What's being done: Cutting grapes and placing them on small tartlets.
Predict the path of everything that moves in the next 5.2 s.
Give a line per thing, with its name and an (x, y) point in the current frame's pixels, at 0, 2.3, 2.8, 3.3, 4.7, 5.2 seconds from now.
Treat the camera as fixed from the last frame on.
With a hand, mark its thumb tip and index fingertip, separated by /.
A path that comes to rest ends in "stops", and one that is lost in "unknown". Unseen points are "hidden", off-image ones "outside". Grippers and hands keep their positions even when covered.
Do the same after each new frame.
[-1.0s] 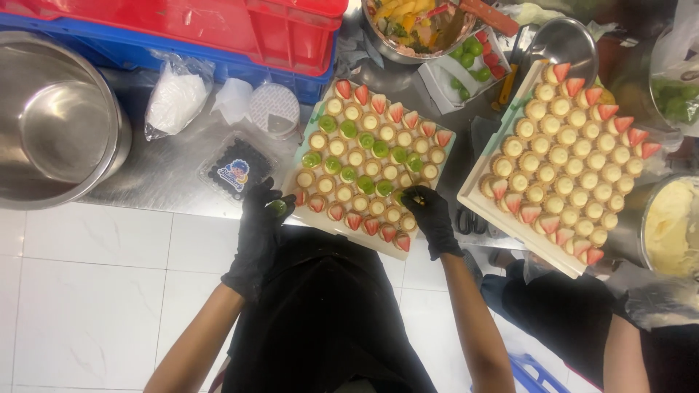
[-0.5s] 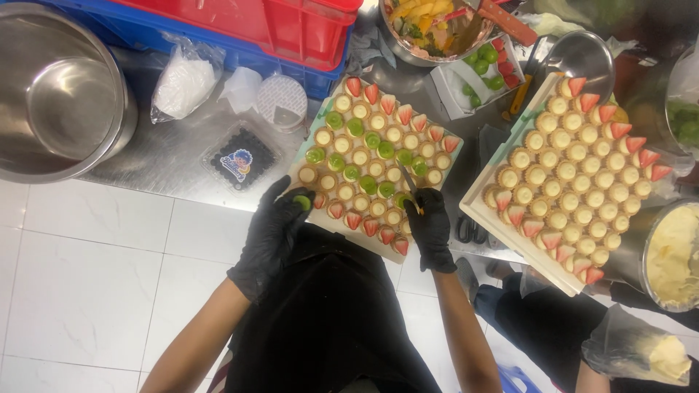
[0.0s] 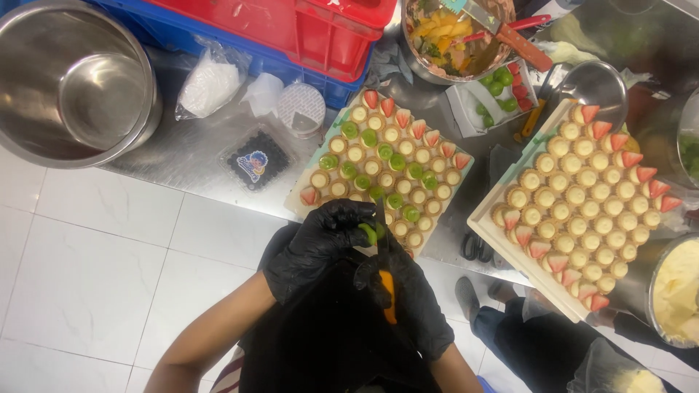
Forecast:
orange-handled knife: (384, 262) hidden hidden (465, 273) (418, 234) (410, 230)
left hand: (363, 236)/(370, 213) (513, 71)/(515, 71) (501, 86)/(501, 88) (534, 76)/(537, 80) (390, 229)/(396, 195) (390, 237)/(396, 208)

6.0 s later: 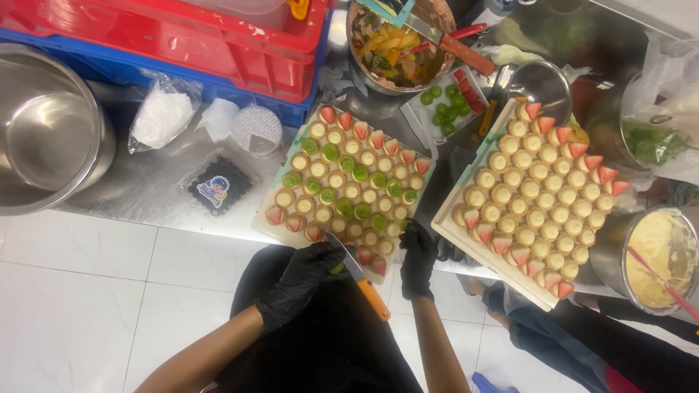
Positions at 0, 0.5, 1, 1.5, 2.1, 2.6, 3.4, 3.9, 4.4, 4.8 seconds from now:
orange-handled knife: (357, 275) (360, 272) (356, 264) (364, 236) (366, 261) (360, 260) (357, 263) (352, 251) (356, 249) (354, 245)
green grape: (337, 267) (339, 269) (334, 259) (338, 231) (333, 232) (341, 247) (327, 228) (336, 237) (327, 225) (338, 238)
left hand: (338, 257)/(347, 252) (343, 259)/(353, 249) (336, 248)/(345, 245) (339, 237)/(349, 207) (332, 243)/(339, 214) (335, 256)/(340, 234) (325, 239)/(328, 215) (334, 252)/(336, 226) (321, 237)/(323, 216) (330, 247)/(332, 223)
right hand: (406, 232)/(404, 223) (414, 203)/(417, 200) (410, 230)/(409, 224) (374, 265)/(368, 230) (353, 277)/(368, 231) (356, 271)/(366, 229) (348, 279)/(360, 233) (344, 268)/(356, 223) (347, 268)/(358, 226) (343, 264)/(357, 219)

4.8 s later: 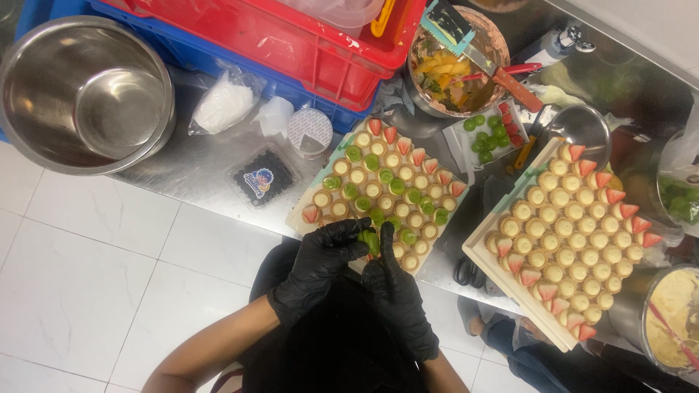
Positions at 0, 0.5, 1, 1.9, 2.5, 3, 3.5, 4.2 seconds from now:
orange-handled knife: (382, 251) (371, 233) (416, 259) (442, 267) (456, 262) (444, 259) (436, 249) (441, 259)
green grape: (370, 241) (370, 242) (378, 269) (406, 268) (409, 260) (417, 249) (417, 239) (414, 230)
left hand: (362, 249)/(365, 226) (361, 248)/(369, 235) (377, 273)/(384, 259) (402, 268)/(409, 263) (408, 253)/(413, 250) (424, 248)/(427, 240) (421, 235)/(423, 231) (427, 239)/(431, 222)
right hand: (369, 268)/(388, 226) (378, 265)/(388, 226) (397, 268)/(388, 263) (413, 277)/(415, 266) (424, 267)/(430, 255) (426, 256)/(426, 249) (422, 244)/(429, 240) (431, 256)/(436, 247)

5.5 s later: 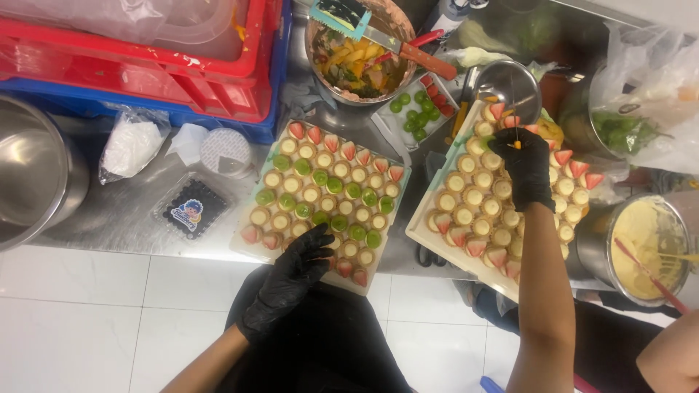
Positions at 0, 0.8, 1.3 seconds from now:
orange-handled knife: (517, 133) (483, 235) (420, 316)
left hand: (326, 265)/(327, 230) (390, 155)/(394, 142) (409, 100)/(403, 96)
right hand: (491, 145)/(495, 139) (464, 232)/(465, 228) (409, 337)/(402, 322)

